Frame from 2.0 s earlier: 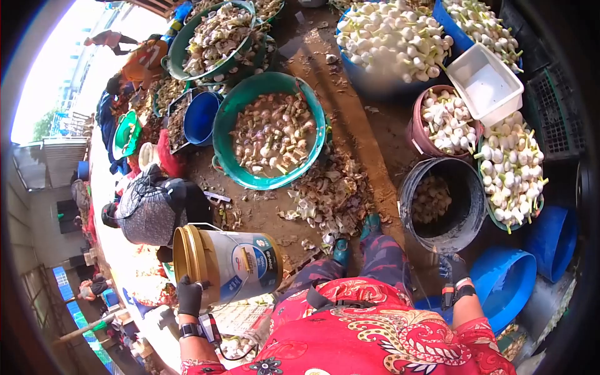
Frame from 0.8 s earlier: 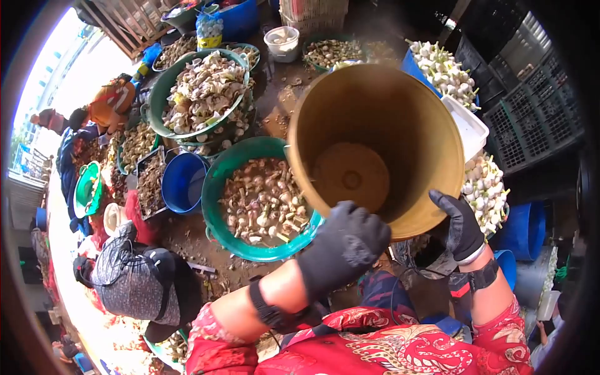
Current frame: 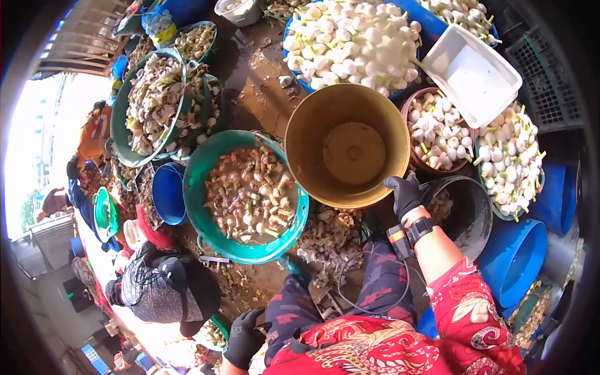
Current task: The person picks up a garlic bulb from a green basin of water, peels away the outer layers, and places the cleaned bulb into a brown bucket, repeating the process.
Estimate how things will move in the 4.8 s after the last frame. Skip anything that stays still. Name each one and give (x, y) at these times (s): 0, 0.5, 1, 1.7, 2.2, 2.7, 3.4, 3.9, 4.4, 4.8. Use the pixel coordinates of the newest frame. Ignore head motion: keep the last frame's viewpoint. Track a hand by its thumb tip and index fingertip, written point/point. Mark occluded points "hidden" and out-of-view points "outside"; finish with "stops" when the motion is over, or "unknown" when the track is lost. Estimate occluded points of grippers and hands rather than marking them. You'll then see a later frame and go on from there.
brown plastic bucket with label: (348, 146) (347, 165) (349, 181) stops
left hand: (267, 327)/(261, 311) (243, 306)/(239, 291) (256, 320)/(254, 318) (286, 327)/(287, 326) (283, 318)/(285, 317) (289, 328)/(291, 327) (269, 291)/(268, 288) (269, 272)/(267, 268) (262, 279)/(262, 272) (267, 233)/(273, 229)
right hand: (388, 180)/(393, 168) (379, 194)/(374, 196) (326, 255)/(325, 253) (341, 315)/(331, 310) (322, 306)/(320, 302) (313, 284)/(311, 281) (313, 261)/(309, 258) (315, 263)/(315, 260) (298, 290)/(294, 282) (300, 260)/(297, 251)

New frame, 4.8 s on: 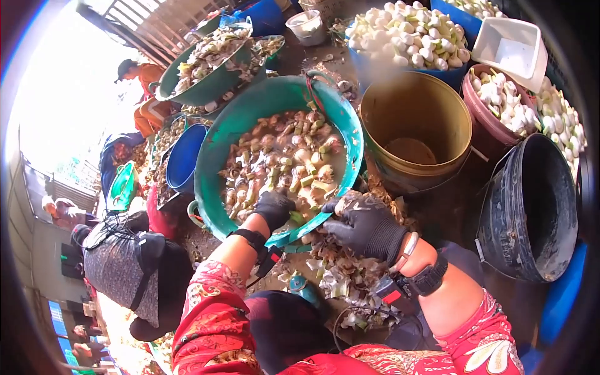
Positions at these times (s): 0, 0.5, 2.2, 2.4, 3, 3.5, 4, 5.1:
garlic bulb with long green stem: (294, 217) (296, 232) (285, 285) (295, 259) (286, 221) (294, 237) (271, 241) (296, 228)
left hand: (285, 211)/(295, 209) (291, 253)/(292, 244) (265, 286)/(267, 275) (277, 277)/(282, 267) (270, 225)/(273, 219) (280, 238)/(277, 228) (249, 235)/(256, 228) (269, 232)/(282, 225)
right hand: (330, 224)/(328, 210) (295, 256)/(296, 213) (288, 288)/(272, 292) (299, 248)/(283, 257) (318, 272)/(320, 272) (309, 243)/(304, 227) (333, 275)/(333, 267) (313, 235)/(315, 229)

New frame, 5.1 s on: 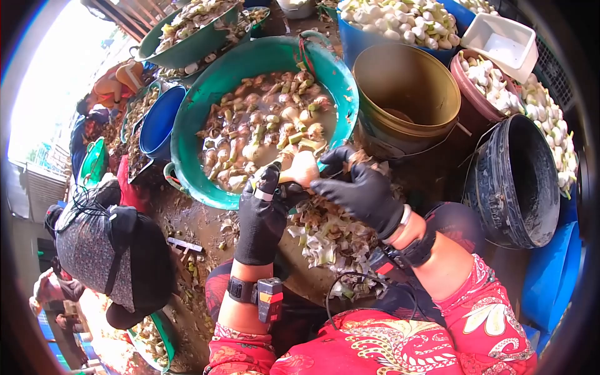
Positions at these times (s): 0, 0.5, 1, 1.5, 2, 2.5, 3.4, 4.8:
garlic bulb with long green stem: (302, 170) (335, 191) (417, 106) hidden hidden hidden hidden hidden
garlic bulb with reddish-brown skin: hidden hidden hidden (306, 169) (312, 174) (315, 170) (322, 168) (314, 201)
left hand: (271, 174)/(283, 170) (306, 196)/(303, 186) (294, 159)/(311, 154) (284, 173)/(295, 156) (292, 171)/(297, 165) (293, 176)/(295, 167) (276, 189)/(279, 178) (291, 202)/(291, 191)
right hand: (320, 178)/(321, 172) (338, 186)/(331, 171) (387, 115)/(374, 115) (304, 194)/(305, 146) (309, 187)/(311, 158) (314, 178)/(312, 154) (329, 173)/(320, 154) (318, 183)/(305, 188)

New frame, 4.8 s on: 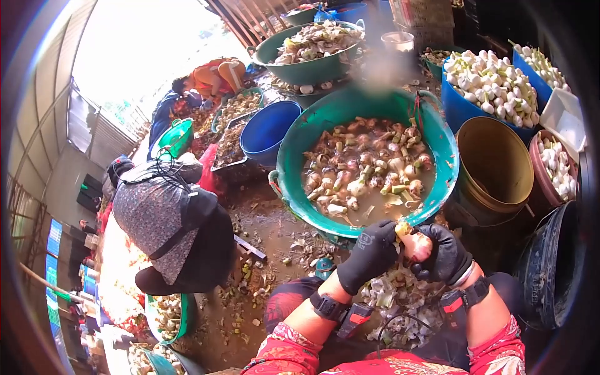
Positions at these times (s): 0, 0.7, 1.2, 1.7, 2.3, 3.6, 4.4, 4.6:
garlic bulb with reddish-brown skin: (415, 246) (407, 255) (402, 243) (380, 260) (351, 246) (398, 222) (500, 159) (502, 180)
left hand: (397, 241)/(401, 233) (398, 244)/(394, 231) (373, 249)/(381, 223) (350, 247)/(360, 238) (323, 239)/(333, 223) (370, 207)/(387, 207) (388, 194)/(392, 186) (404, 194)/(402, 188)
right hand: (423, 232)/(410, 233) (412, 253)/(408, 270) (397, 247)/(412, 221) (386, 239)/(389, 236) (368, 263)/(376, 230) (404, 243)/(405, 203) (497, 170)/(481, 169) (484, 179)/(473, 176)

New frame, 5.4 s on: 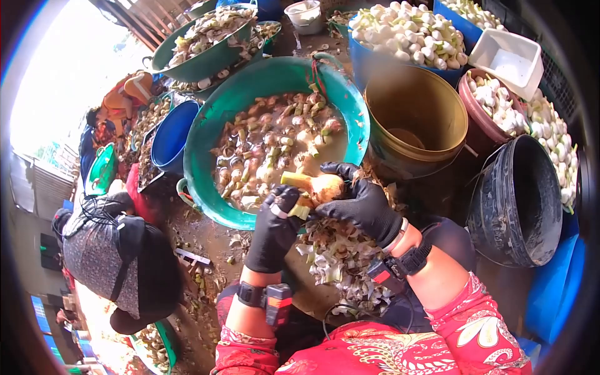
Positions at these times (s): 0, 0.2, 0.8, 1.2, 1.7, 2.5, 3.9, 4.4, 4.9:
garlic bulb with thick green stem: (322, 187) (316, 186) (320, 194) (322, 196) (325, 211) (295, 213) (303, 200) (407, 109) hidden
left hand: (302, 211)/(303, 192) (296, 188)/(299, 181) (305, 196)/(307, 190) (300, 199)/(307, 192) (305, 217)/(304, 196) (273, 203)/(274, 199) (285, 199)/(288, 187) (277, 186)/(279, 174) (299, 171)/(305, 170)
right hand: (322, 210)/(320, 171) (315, 206)/(316, 165) (325, 185)/(320, 175) (333, 193)/(323, 178) (329, 190)/(317, 204) (324, 229)/(315, 224) (336, 231)/(347, 225) (416, 126)/(401, 122) (372, 152)/(366, 147)

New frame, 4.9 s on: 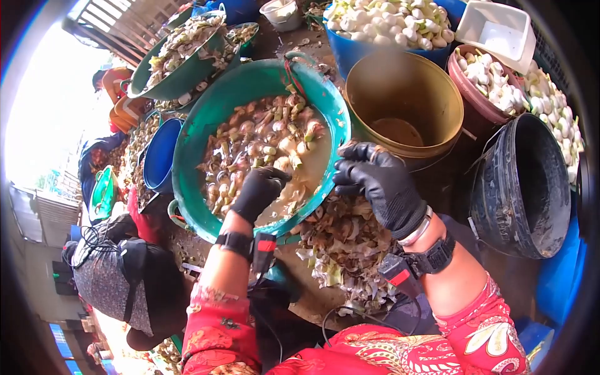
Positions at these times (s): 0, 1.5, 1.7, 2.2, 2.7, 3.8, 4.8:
garlic bulb with short stem: hidden (298, 246) (300, 221) (291, 234) (237, 208) hidden hidden
large garlic bulb with green stem: (242, 193) (242, 193) (242, 193) (242, 193) hidden (252, 182) (299, 220)
left hand: (280, 183)/(287, 181) (288, 233)/(285, 213) (274, 237)/(278, 217) (265, 231)/(267, 210) (228, 220)/(231, 207) (250, 178)/(252, 172) (271, 225)/(275, 217)
right hand: (347, 162)/(341, 155) (299, 223)/(295, 244) (306, 213)/(295, 219) (296, 228)/(289, 219) (346, 182)/(339, 195) (316, 189)/(312, 179) (305, 208)/(289, 212)

